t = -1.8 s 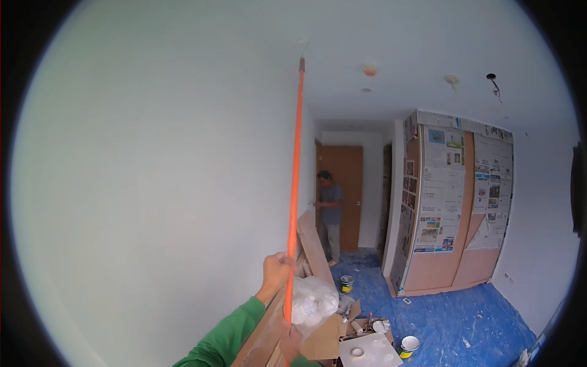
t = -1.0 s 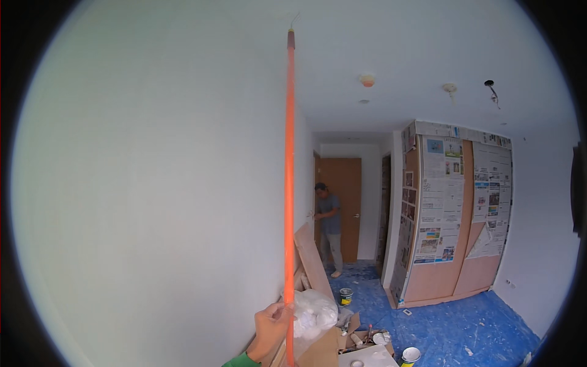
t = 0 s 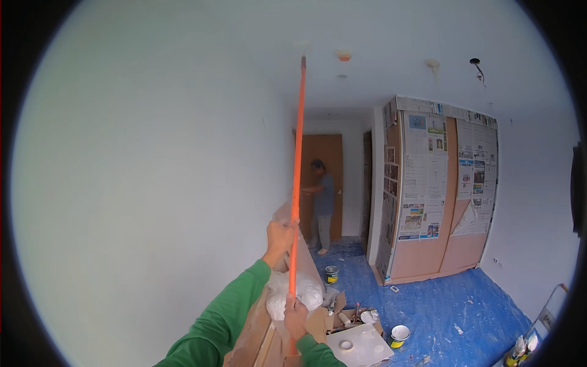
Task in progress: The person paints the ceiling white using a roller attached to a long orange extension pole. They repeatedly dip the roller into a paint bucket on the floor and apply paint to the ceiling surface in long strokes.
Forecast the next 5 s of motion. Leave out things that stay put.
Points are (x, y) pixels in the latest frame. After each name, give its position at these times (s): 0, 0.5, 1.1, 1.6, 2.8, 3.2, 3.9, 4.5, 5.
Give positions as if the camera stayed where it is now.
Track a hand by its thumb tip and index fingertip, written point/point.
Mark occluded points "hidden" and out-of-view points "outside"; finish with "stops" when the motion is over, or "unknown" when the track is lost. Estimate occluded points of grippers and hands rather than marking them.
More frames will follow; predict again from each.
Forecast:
paint roller on orange extension pole: (295, 202) (303, 230) (291, 282) (351, 309) (415, 364) (416, 359) (420, 335) (415, 340) (419, 356)
left hand: (296, 219)/(295, 230) (310, 263)/(308, 276) (339, 293)/(340, 312) (367, 348)/(364, 356) outside outside (444, 325)/(437, 329) (435, 330)/(432, 329) outside
right hand: (290, 295)/(285, 307) outside outside (385, 345)/(374, 353) (407, 358)/(408, 360) (404, 358)/(403, 359) (406, 341)/(405, 342) (402, 346)/(402, 347) (407, 355)/(408, 353)

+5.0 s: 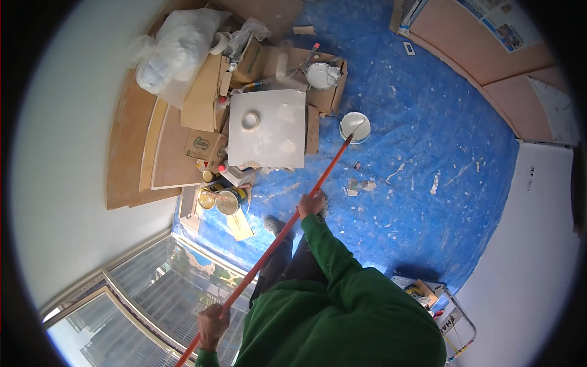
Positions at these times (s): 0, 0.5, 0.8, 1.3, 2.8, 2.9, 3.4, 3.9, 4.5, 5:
paint roller on orange extension pole: (283, 233) (279, 254) (265, 271) (211, 328) hidden hidden hidden hidden hidden hidden
left hand: (225, 306)/(221, 309) (231, 316)/(225, 320) (232, 318)/(225, 321) (246, 293)/(241, 288) (65, 289)/(71, 286) (49, 288)/(56, 286) unknown
right hand: (306, 195)/(317, 188) (305, 213)/(313, 204) (310, 208)/(309, 206) (325, 173)/(310, 167) (91, 282)/(93, 272) (125, 259)/(132, 259) (99, 254)/(106, 255) (71, 235)/(75, 229) (55, 184)/(60, 182) (62, 184)/(67, 187)

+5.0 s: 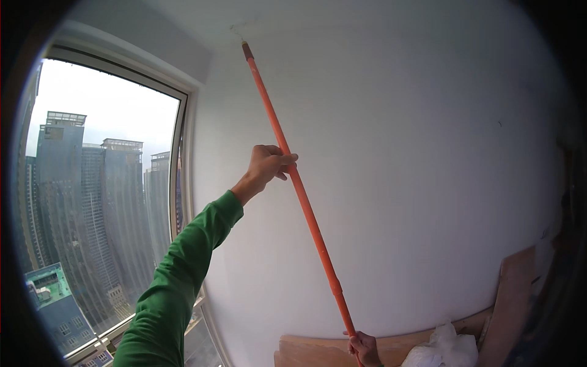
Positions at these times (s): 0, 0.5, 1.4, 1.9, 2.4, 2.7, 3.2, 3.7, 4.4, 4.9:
paint roller on orange extension pole: (302, 197) (338, 158) (343, 138) (391, 147) (363, 137) (334, 137) (375, 138) (394, 147) (328, 134) (304, 135)
left hand: (294, 154)/(291, 160) (322, 118)/(320, 124) (324, 104)/(321, 109) (375, 114)/(371, 119) (345, 105)/(342, 109) (309, 100)/(307, 104) (356, 105)/(352, 109) (377, 116)/(374, 119) (302, 97)/(299, 101) (272, 93)/(270, 97)
right hand: (353, 335)/(344, 337) (393, 288)/(390, 284) (404, 263)/(400, 263) (441, 279)/(435, 280) (426, 261)/(421, 261) (402, 244)/(400, 243) (428, 259)/(424, 259) (441, 278)/(436, 279) (399, 245)/(398, 243) (373, 228)/(375, 227)

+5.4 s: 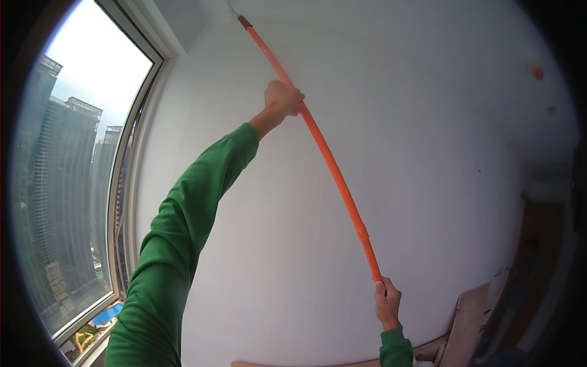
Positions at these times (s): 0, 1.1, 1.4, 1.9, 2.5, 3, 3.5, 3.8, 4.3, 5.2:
paint roller on orange extension pole: (323, 145) (417, 176) (417, 182) (346, 148) (299, 136) (418, 181) (426, 189) (381, 163) (285, 133) (431, 182)
left hand: (301, 94)/(295, 98) (408, 142)/(404, 145) (415, 146)/(409, 153) (328, 89)/(323, 97) (268, 62)/(265, 69) (413, 135)/(407, 139) (427, 147)/(420, 153) (368, 107)/(361, 115) (257, 64)/(251, 70) (426, 137)/(419, 138)
right hand: (379, 282)/(374, 280) (433, 311)/(425, 311) (432, 329)/(424, 329) (390, 313)/(386, 309) (364, 299)/(360, 295) (421, 339)/(413, 337) (426, 350)/(418, 348) (409, 332)/(403, 328) (354, 300)/(351, 294) (427, 347)/(418, 344)

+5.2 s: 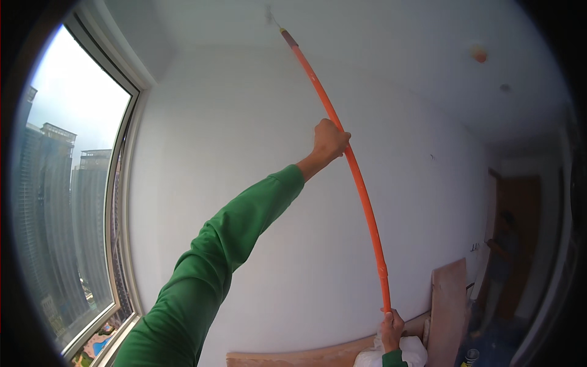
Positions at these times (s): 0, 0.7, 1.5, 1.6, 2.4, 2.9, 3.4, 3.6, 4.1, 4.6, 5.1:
paint roller on orange extension pole: (356, 170) (387, 186) (316, 162) (298, 156) (243, 143) (325, 157) (329, 194) (293, 197) (266, 186) (236, 159) (259, 144)
left hand: (345, 136)/(340, 137) (386, 158)/(379, 164) (303, 117)/(299, 124) (282, 109)/(278, 116) (213, 78)/(211, 86) (307, 108)/(304, 119) (321, 157)/(322, 163) (277, 155)/(286, 156) (247, 118)/(245, 130) (204, 87)/(205, 96) (219, 73)/(223, 82)
right hand: (389, 312)/(382, 312) (399, 333)/(389, 335) (368, 309)/(363, 306) (358, 303)/(354, 299) (321, 277)/(319, 274) (378, 300)/(372, 298) (375, 348)/(366, 353) (357, 354)/(348, 363) (340, 335)/(335, 327) (317, 292)/(315, 284) (334, 274)/(332, 268)

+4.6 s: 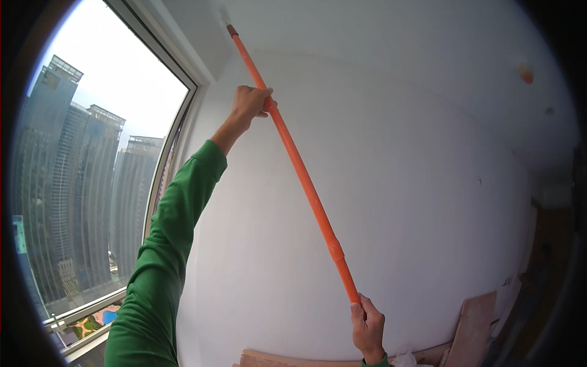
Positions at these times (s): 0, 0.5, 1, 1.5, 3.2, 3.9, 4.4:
paint roller on orange extension pole: (297, 163) (321, 152) (315, 150) (386, 165) (339, 182) (302, 149) (370, 170)
left hand: (268, 90)/(269, 98) (283, 77)/(286, 87) (272, 71)/(276, 81) (366, 105)/(364, 119) (313, 121)/(315, 135) (281, 95)/(281, 104) (360, 125)/(357, 135)
right hand: (355, 302)/(354, 295) (374, 288)/(373, 282) (373, 281)/(372, 274) (416, 312)/(412, 308) (394, 333)/(392, 326) (354, 280)/(355, 274) (399, 317)/(398, 311)

